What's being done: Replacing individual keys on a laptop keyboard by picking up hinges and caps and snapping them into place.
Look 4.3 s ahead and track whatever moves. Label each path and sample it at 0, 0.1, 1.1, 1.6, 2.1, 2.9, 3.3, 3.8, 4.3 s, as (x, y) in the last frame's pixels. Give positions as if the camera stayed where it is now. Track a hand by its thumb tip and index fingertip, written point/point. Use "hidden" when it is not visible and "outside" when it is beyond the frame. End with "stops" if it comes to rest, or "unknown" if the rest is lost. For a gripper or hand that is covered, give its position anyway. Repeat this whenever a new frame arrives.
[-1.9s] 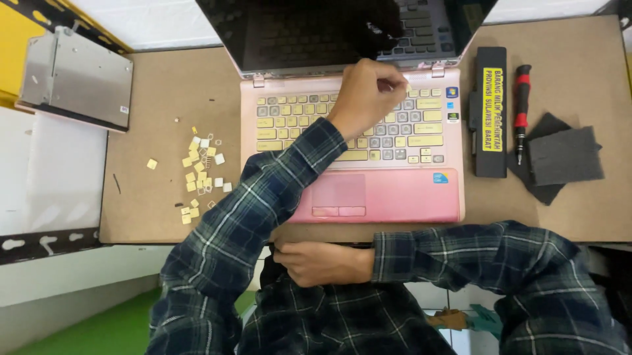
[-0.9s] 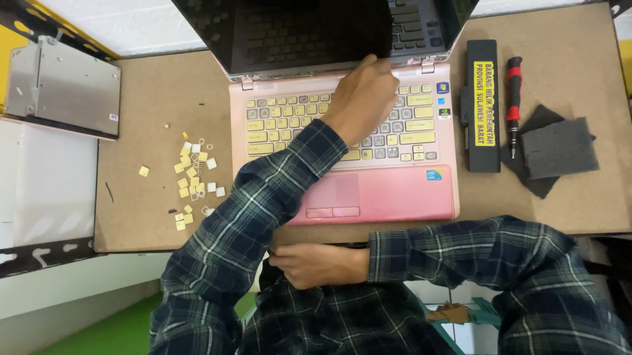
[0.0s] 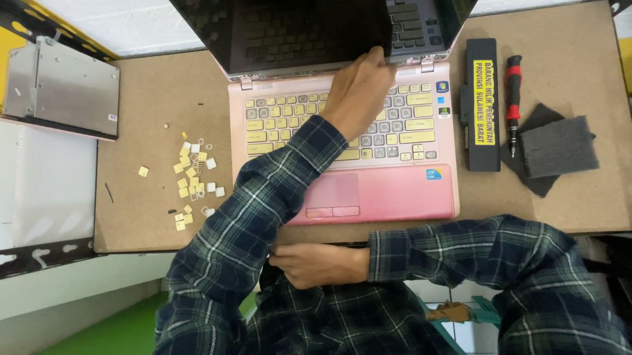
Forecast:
left hand: (363, 85)/(380, 87) (365, 84)/(380, 88) (362, 95)/(381, 91) (390, 82)/(384, 91) (382, 84)/(381, 93) (368, 100)/(386, 97) (381, 97)/(372, 106) (365, 100)/(389, 97) (344, 98)/(398, 63)

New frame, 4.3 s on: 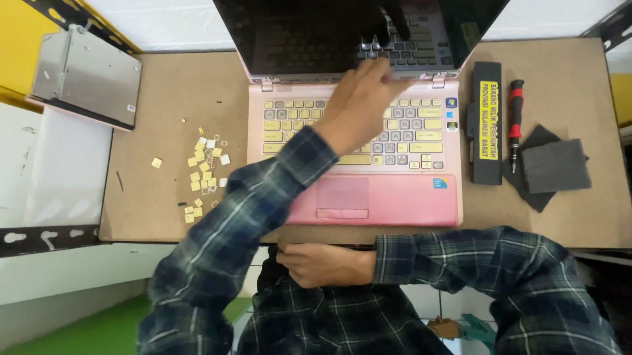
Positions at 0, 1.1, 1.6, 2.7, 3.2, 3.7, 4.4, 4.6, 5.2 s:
yellow square keycap: (196, 185) hidden (179, 170) (177, 170) (183, 174) stops
left hand: (361, 108)/(413, 79) (187, 185)/(187, 177) (180, 175)/(177, 173) (173, 171)/(176, 166) (180, 176)/(182, 171) (155, 178)/(166, 167) (154, 167)/(156, 164) (163, 159)/(152, 149) (148, 166)/(148, 160)

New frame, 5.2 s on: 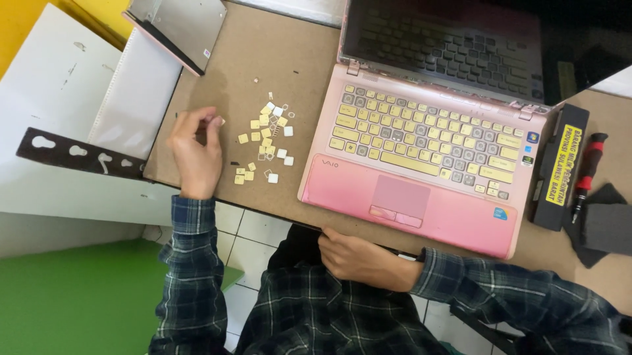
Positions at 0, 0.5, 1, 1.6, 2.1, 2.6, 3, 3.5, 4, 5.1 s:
yellow square keycap: (222, 121) (216, 116) (219, 119) (321, 192) (330, 201) (341, 217) (368, 249) (434, 173) (470, 130) (461, 138)
left hand: (215, 119)/(217, 113) (216, 120)/(212, 105) (220, 121)/(217, 117) (313, 196)/(316, 200) (313, 206)/(323, 208) (329, 217)/(334, 221) (353, 248)/(358, 255) (371, 183)/(390, 181) (385, 132)/(394, 125) (383, 147)/(394, 139)
right hand: (334, 255)/(335, 246) (332, 255)/(335, 247) (333, 255)/(334, 247) (330, 255)/(332, 247) (332, 254)/(318, 234) (326, 275)/(311, 270) (385, 254)/(371, 251) (381, 186)/(379, 199) (472, 127)/(472, 132) (463, 135)/(461, 139)

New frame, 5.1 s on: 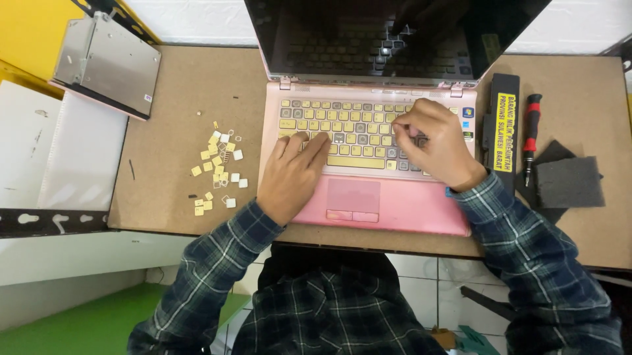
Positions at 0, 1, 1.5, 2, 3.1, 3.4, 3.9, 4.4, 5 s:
yellow square keycap: (393, 127) (393, 126) (392, 127) (329, 141) (328, 137) (328, 138) (327, 136) (319, 149) (320, 147)
left hand: (319, 151)/(329, 142) (319, 145)/(329, 143) (320, 145)/(328, 143) (323, 149)/(329, 144) (320, 149)/(328, 145) (318, 149)/(326, 145) (317, 149)/(327, 144) (259, 137)/(275, 125) (303, 166)/(320, 153)
right hand: (393, 125)/(393, 128) (393, 126)/(394, 128) (392, 125)/(392, 128) (341, 154)/(337, 142) (334, 150)/(339, 139) (334, 150)/(336, 139) (335, 149)/(336, 138) (345, 158)/(343, 154) (356, 157)/(352, 153)

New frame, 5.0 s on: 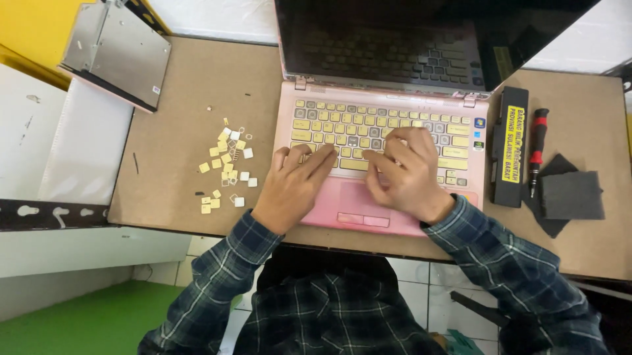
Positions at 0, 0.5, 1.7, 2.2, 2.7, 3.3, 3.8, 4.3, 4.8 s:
right hand: (373, 161)/(368, 157) (374, 160)/(369, 158) (374, 161)/(369, 159) (375, 160)/(369, 158) (375, 161)/(368, 159) (374, 159)/(369, 159) (366, 161)/(364, 159) (348, 171)/(344, 154) (349, 170)/(343, 152)

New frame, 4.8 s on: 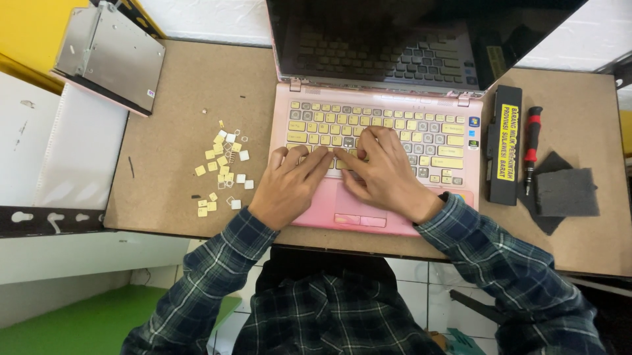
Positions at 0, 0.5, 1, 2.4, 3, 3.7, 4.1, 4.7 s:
yellow square keycap: (331, 150) (331, 152) (331, 152) (336, 143) (332, 148) (342, 154) (351, 164) (332, 151)
left hand: (315, 167)/(334, 156) (306, 162)/(325, 151) (269, 179)/(270, 179) (328, 146)/(334, 146) (331, 156)/(331, 153) (338, 154)/(346, 142) (347, 169)/(349, 160) (327, 156)/(331, 147)
right hand: (343, 170)/(338, 153) (353, 169)/(344, 153) (355, 230)/(352, 223) (342, 239)/(338, 236) (350, 220)/(340, 217) (355, 162)/(355, 155) (356, 162)/(352, 164) (358, 152)/(355, 143)

